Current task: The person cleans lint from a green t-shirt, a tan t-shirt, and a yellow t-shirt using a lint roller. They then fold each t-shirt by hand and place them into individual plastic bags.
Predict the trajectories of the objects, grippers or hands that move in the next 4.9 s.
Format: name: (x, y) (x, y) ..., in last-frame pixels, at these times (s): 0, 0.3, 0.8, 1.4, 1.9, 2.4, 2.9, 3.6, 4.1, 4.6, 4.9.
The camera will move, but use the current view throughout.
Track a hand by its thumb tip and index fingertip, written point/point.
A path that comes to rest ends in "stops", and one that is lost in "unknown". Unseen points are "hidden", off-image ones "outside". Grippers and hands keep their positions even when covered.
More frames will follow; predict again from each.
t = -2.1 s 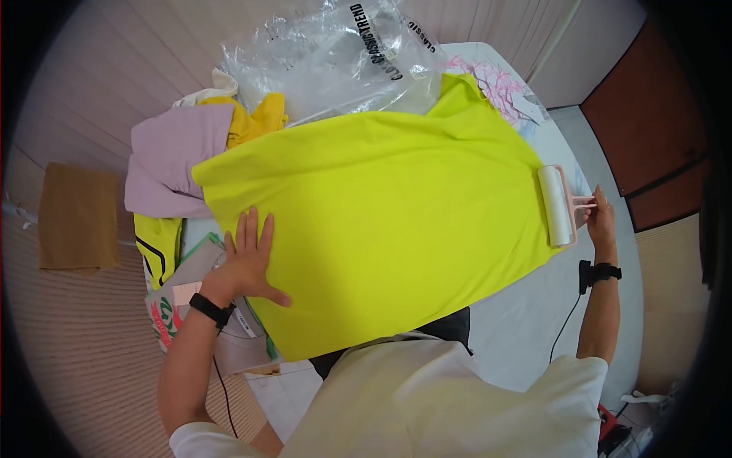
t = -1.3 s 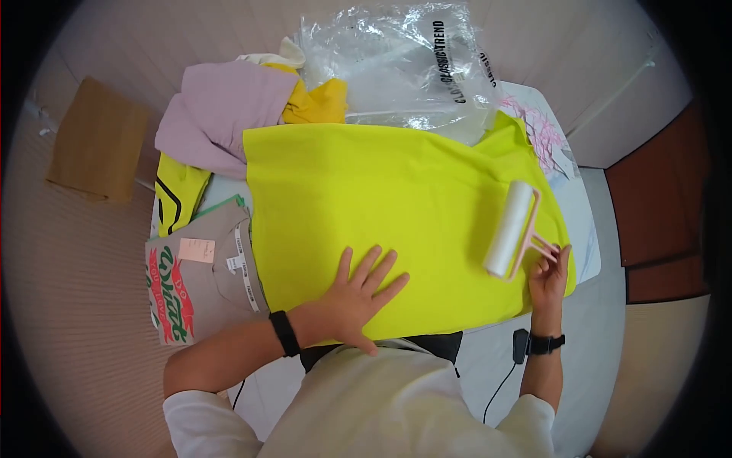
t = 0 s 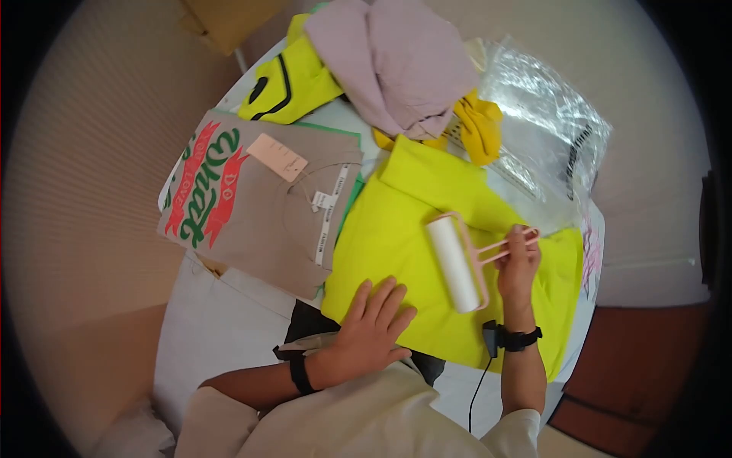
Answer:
neon yellow t-shirt: (429, 275) (431, 269) (422, 270) (418, 267) (456, 295) (448, 277) (460, 244) (460, 244) (533, 279) (511, 258) (509, 257)
pink lint roller: (464, 261) (474, 236) (438, 189) (432, 194) (418, 248) (455, 189) (459, 299) (465, 307) stops
left hand: (407, 355)/(410, 309) (409, 370)/(423, 329) (404, 373)/(419, 340) (404, 373)/(419, 333) (392, 348)/(407, 322) (393, 354)/(408, 330) (408, 255)/(416, 223) (394, 258)/(395, 249) (437, 199)/(430, 192) (471, 100)/(477, 94) (439, 233)/(451, 206)
right hand: (517, 226)/(511, 235) (530, 197)/(525, 206) (478, 142)/(476, 146) (480, 152)/(479, 162) (471, 194)/(462, 204) (521, 148)/(510, 162) (521, 249)/(503, 264) (528, 260)/(511, 270) stops

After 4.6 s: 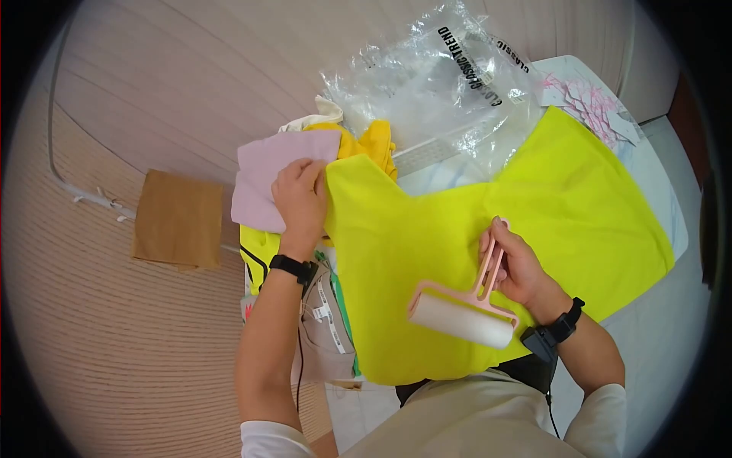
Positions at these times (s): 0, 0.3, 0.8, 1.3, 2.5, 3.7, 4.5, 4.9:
neon yellow t-shirt: (475, 235) (471, 237) (441, 260) (450, 308) (460, 251) (497, 263) (458, 283) (476, 279)
pink lint roller: (467, 313) (464, 312) (435, 301) (345, 266) (329, 309) (400, 286) (511, 240) (566, 226)
left hand: (322, 173)/(320, 164) (393, 277)/(387, 249) (430, 367)/(414, 323) (438, 386)/(421, 340) (438, 393)/(420, 345) (388, 325)/(372, 240) stops
right hand: (497, 217)/(486, 248) (496, 217)/(484, 249) (437, 202)/(438, 238) (304, 210)/(326, 225) (301, 254)/(321, 266) (398, 219)/(409, 233) (538, 153)/(543, 176) (604, 148)/(603, 176)

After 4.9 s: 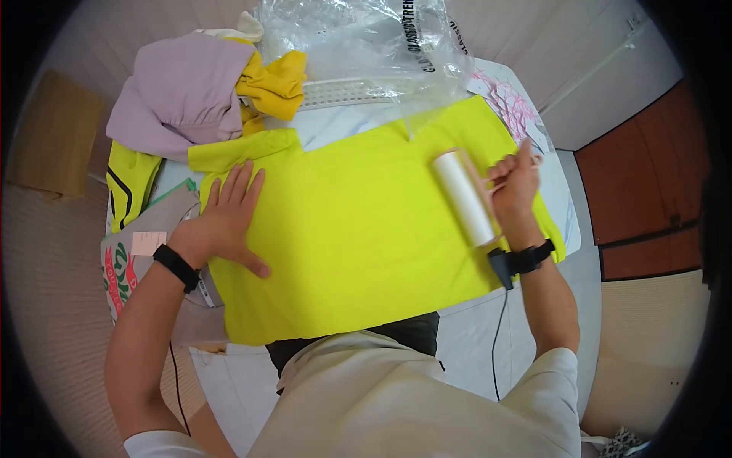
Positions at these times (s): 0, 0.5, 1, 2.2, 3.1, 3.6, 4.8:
neon yellow t-shirt: (372, 229) (379, 226) (391, 225) (386, 245) (382, 245) (388, 237) (389, 241)
pink lint roller: (470, 196) (478, 216) (550, 212) (434, 218) (421, 187) (512, 149) (521, 152)
left hand: (262, 278)/(256, 173) (263, 278)/(263, 173) (263, 278)/(264, 173) (382, 349)/(385, 267) (380, 353)/(382, 272) (370, 359)/(376, 284) (364, 352)/(376, 283)
right hand: (527, 139)/(518, 161) (533, 155)/(527, 178) (596, 178)/(590, 195) (485, 143)/(475, 169) (467, 103)/(460, 132) (551, 100)/(552, 118) (559, 105)/(558, 124)

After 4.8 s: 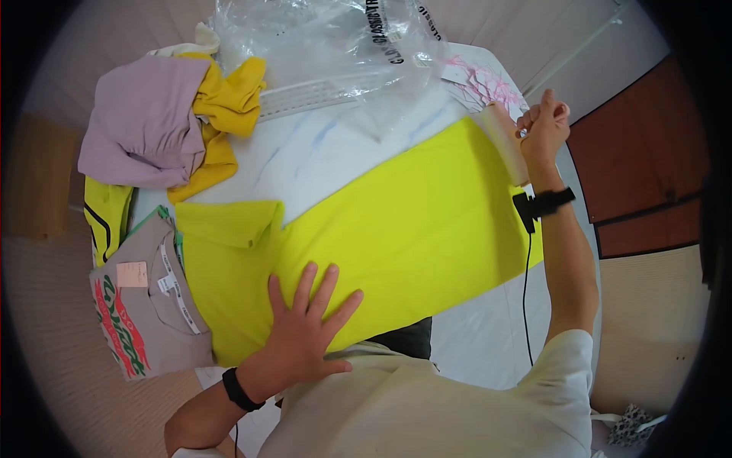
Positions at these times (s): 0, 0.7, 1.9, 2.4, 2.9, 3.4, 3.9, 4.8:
neon yellow t-shirt: (366, 252) hidden (350, 268) (342, 271) (337, 272) (353, 265) (363, 259) (361, 253)
pink lint roller: (507, 142) (527, 175) (403, 189) (414, 200) (330, 281) (425, 252) (483, 219) (481, 66)
right hand: (546, 87)/(546, 109) (577, 132)/(571, 149) (464, 116)/(448, 146) (500, 113)/(493, 145) (403, 213)/(395, 228) (528, 190)/(516, 213) (550, 157)/(529, 179) (510, 86)/(506, 85)

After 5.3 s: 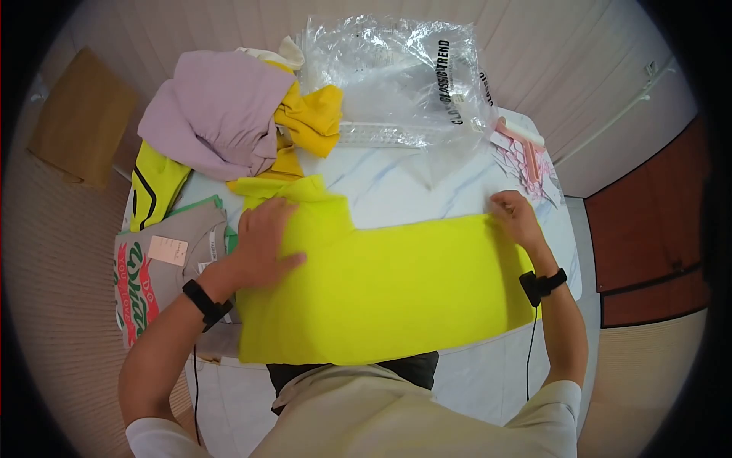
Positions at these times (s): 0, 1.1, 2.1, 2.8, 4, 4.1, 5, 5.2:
neon yellow t-shirt: (389, 286) (382, 211) (381, 216) (381, 216) (339, 248) (331, 253) (332, 245) (334, 235)
left hand: (298, 263)/(288, 202) (220, 26)/(210, 22) (322, 337)/(307, 268) (295, 364)/(286, 357) (275, 416)/(259, 381) (275, 434)/(272, 397) (256, 304)/(248, 264) (265, 290)/(257, 270)
right hand: (496, 210)/(493, 201) (553, 119)/(550, 107) (498, 286)/(512, 262) (513, 335)/(511, 332) (392, 392)/(373, 392) (393, 396)/(370, 390) (367, 307)/(359, 278) (354, 292)/(352, 273)

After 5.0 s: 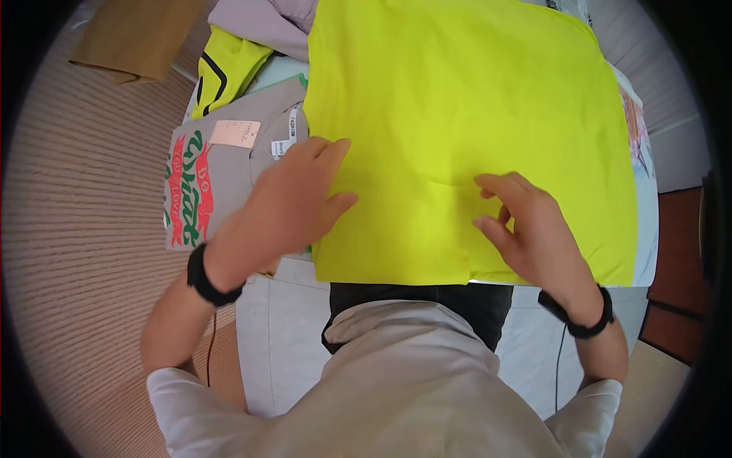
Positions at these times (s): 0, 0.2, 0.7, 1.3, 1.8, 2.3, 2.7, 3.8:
neon yellow t-shirt: (457, 137) (457, 130) (451, 121) (445, 122) (446, 124) (454, 133) (471, 135) (492, 154)
left hand: (346, 198)/(345, 145) (358, 184)/(352, 160) (348, 154)/(341, 139) (339, 170)/(332, 125) (323, 169)/(320, 123) (383, 277)/(400, 199) (349, 272)/(374, 249) (345, 288)/(368, 283)
right hand: (485, 223)/(484, 184) (467, 205)/(468, 181) (459, 169)/(466, 154) (457, 177)/(461, 136) (460, 181)/(462, 138) (456, 291)/(442, 238) (535, 296)/(540, 257) (631, 291)/(632, 282)

